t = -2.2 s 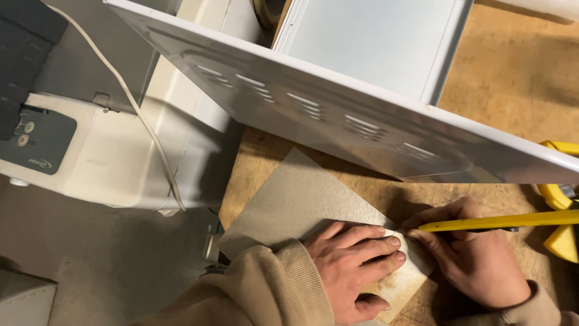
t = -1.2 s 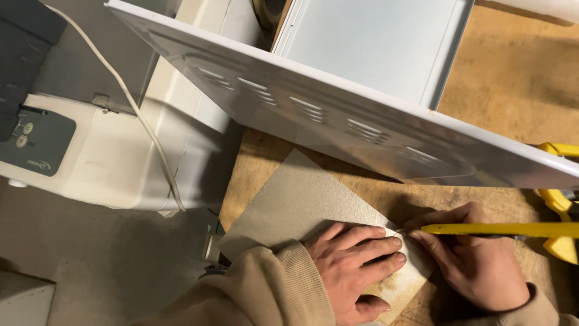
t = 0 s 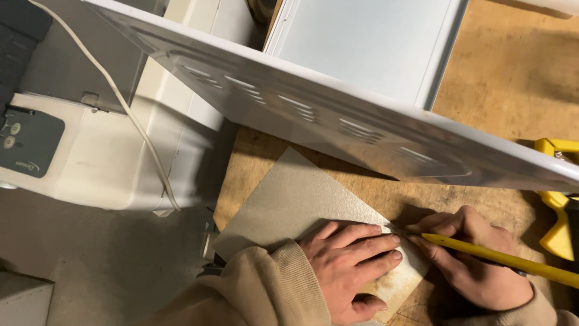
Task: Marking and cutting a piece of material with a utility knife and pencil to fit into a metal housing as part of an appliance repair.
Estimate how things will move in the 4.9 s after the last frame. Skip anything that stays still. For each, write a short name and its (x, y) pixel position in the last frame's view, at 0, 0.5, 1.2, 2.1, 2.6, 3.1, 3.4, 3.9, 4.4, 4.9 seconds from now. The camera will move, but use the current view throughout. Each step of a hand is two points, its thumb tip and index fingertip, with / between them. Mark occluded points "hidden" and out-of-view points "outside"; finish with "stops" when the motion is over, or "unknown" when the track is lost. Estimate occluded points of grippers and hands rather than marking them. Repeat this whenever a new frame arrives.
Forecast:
yellow utility knife: (496, 256) (486, 276) (469, 284) (466, 284) (471, 280) (487, 286) (486, 287) (481, 289) stops
right hand: (423, 248)/(443, 242) (420, 258)/(439, 249) (414, 256)/(436, 251) (415, 264)/(433, 250) (418, 259)/(445, 265) (428, 266)/(454, 271) (427, 265)/(454, 271) (428, 269)/(451, 267) (428, 271)/(452, 265) (431, 273)/(453, 264)

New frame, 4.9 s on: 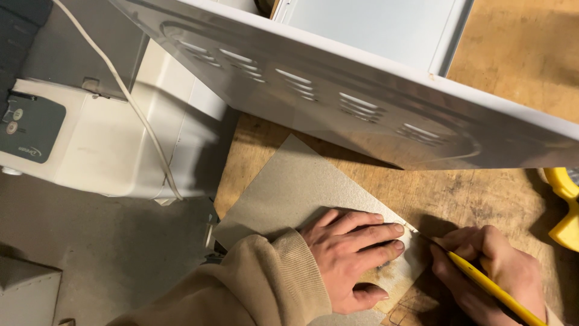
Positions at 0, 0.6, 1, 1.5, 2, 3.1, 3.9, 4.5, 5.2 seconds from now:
yellow utility knife: (489, 285) (490, 288) (540, 269) (527, 294) (523, 299) (499, 306) (482, 304) (477, 309) (463, 309)
left hand: (380, 293)/(399, 247) (380, 292)/(401, 249) (381, 296)/(402, 250) (383, 294)/(409, 250) (381, 297)/(407, 252) (381, 296)/(407, 253) (380, 296)/(410, 252) (384, 299)/(410, 255) (386, 303)/(413, 258)
right hand: (437, 265)/(460, 257) (440, 269)/(468, 267) (466, 256)/(486, 243) (456, 272)/(466, 260) (453, 275)/(462, 264) (454, 281)/(462, 274) (452, 277)/(466, 274) (454, 286)/(471, 285) (450, 288)/(451, 285)

